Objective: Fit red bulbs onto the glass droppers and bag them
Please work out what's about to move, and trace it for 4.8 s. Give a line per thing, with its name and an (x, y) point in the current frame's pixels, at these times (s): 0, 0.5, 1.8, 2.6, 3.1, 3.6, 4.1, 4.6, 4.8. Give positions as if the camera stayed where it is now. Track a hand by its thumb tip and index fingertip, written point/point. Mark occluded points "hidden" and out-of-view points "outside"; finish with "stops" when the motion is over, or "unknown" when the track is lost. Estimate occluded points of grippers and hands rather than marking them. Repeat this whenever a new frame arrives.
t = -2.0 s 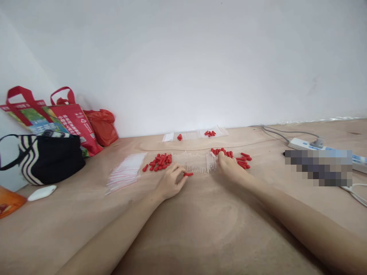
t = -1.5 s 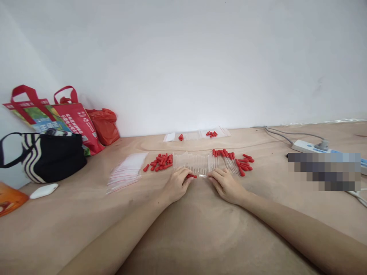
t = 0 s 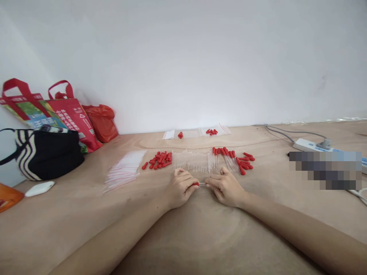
red rubber bulb: hidden hidden hidden hidden hidden hidden hidden (187, 174) (185, 183)
left hand: (199, 185)/(198, 188) (200, 186)/(199, 189) (190, 177)/(191, 176) (190, 176)/(191, 176) (186, 172)/(186, 170) (169, 159)/(167, 158) (168, 158)/(168, 159) (181, 175)/(183, 175) (185, 183)/(188, 176)
right hand: (209, 184)/(208, 189) (206, 184)/(205, 189) (227, 159)/(227, 158) (222, 160)/(221, 162) (221, 159)/(222, 164) (231, 160)/(232, 165) (217, 177)/(219, 179) (217, 180)/(219, 181) (213, 181)/(216, 178)

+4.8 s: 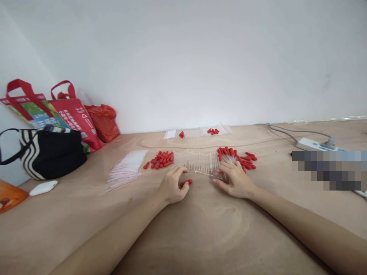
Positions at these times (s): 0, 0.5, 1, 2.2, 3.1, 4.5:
red rubber bulb: (187, 183) (188, 173) (190, 172) (192, 178) (194, 183) hidden
clear glass dropper tube: (207, 174) (204, 176) (206, 171) (203, 178) (203, 182) hidden
left hand: (187, 183)/(190, 176) (192, 176)/(191, 175) (191, 177)/(188, 171) (194, 179)/(197, 181) (197, 185)/(199, 186) (173, 165)/(173, 164)
right hand: (214, 181)/(217, 178) (211, 176)/(215, 177) (214, 172)/(216, 175) (218, 178)/(209, 177) (209, 181)/(210, 189) (223, 167)/(228, 173)

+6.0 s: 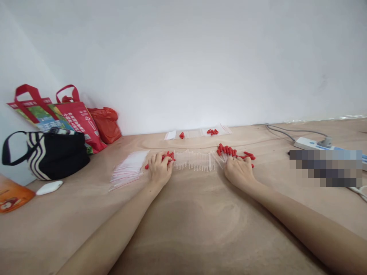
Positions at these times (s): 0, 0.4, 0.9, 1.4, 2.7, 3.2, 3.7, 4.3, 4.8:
red rubber bulb: hidden (188, 171) (188, 171) (189, 172) (192, 183) (197, 165) (227, 146) stops
clear glass dropper tube: (220, 166) (201, 178) (200, 176) (201, 174) (201, 182) (208, 169) hidden hidden hidden
left hand: (173, 162)/(172, 162) (187, 173)/(189, 173) (189, 172)/(192, 172) (192, 174)/(193, 175) (197, 183)/(196, 185) (192, 173)/(193, 166) (190, 175)/(191, 170) (169, 160)/(166, 159) (167, 159)/(164, 159)
right hand: (229, 164)/(229, 168) (213, 177)/(216, 178) (206, 175)/(210, 177) (207, 175)/(209, 177) (204, 180)/(207, 186) (213, 169)/(210, 172) (227, 153)/(229, 151) (220, 159)/(223, 160) (223, 161)/(224, 165)

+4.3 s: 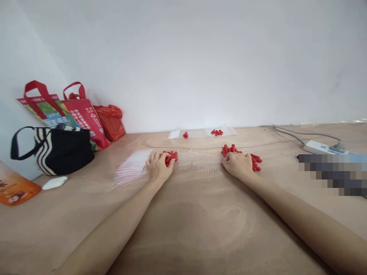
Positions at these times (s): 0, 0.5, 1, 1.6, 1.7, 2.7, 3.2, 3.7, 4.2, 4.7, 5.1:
red rubber bulb: hidden hidden hidden (194, 170) (194, 170) (196, 173) (198, 178) (200, 181) (203, 169) (221, 150) hidden
clear glass dropper tube: hidden hidden (221, 161) (211, 170) (211, 171) (208, 173) (209, 178) (209, 180) (213, 172) hidden hidden
left hand: (173, 160)/(170, 158) (171, 158)/(167, 158) (169, 159)/(169, 157) (197, 174)/(196, 170) (197, 174)/(197, 171) (201, 177)/(202, 173) (203, 181)/(204, 181) (206, 184)/(205, 184) (199, 177)/(200, 167) (195, 176)/(196, 175) (183, 164)/(181, 164)
right hand: (225, 160)/(228, 161) (228, 162)/(229, 167) (225, 166)/(227, 169) (220, 173)/(214, 172) (218, 174)/(213, 173) (216, 176)/(212, 176) (218, 177)/(214, 180) (213, 180)/(212, 185) (216, 171)/(217, 174) (224, 156)/(224, 157) (223, 161)/(225, 164)

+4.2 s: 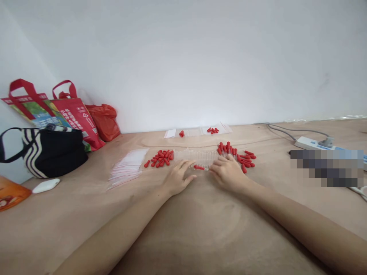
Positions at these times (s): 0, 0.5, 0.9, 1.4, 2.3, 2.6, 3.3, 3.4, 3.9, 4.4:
red rubber bulb: (198, 167) (216, 148) hidden hidden hidden hidden hidden hidden hidden hidden
left hand: (195, 175)/(196, 165) (191, 174)/(192, 173) (179, 162)/(177, 163) (172, 152)/(167, 150) (197, 173)/(200, 171) (197, 173)/(199, 171) (198, 175)/(199, 176) stops
right hand: (211, 168)/(212, 171) (219, 154)/(219, 155) (219, 158)/(220, 162) (218, 158)/(221, 160) (215, 173)/(208, 172) (214, 173)/(208, 172) (216, 173)/(208, 174) (216, 173)/(209, 175) (215, 175)/(210, 177) (207, 175)/(205, 176)

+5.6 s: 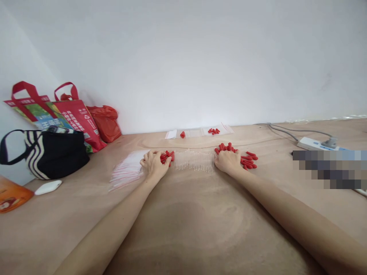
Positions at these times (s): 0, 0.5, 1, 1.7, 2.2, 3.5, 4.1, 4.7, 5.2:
red rubber bulb: hidden hidden (195, 170) (198, 174) (200, 179) (215, 149) hidden hidden hidden
clear glass dropper tube: hidden hidden (210, 169) (206, 174) (206, 177) hidden hidden hidden hidden
left hand: (170, 157)/(166, 156) (173, 163)/(166, 165) (192, 173)/(194, 170) (201, 175)/(201, 177) (202, 179)/(201, 181) (192, 172)/(191, 165) (180, 162)/(179, 162) (165, 156)/(161, 154) (181, 166)/(181, 161)
right hand: (219, 158)/(220, 162) (218, 163)/(220, 165) (218, 172)/(212, 169) (214, 176)/(206, 174) (218, 177)/(207, 177) (220, 153)/(220, 153) (214, 158)/(217, 161) (215, 159)/(218, 163) (219, 166)/(217, 166)

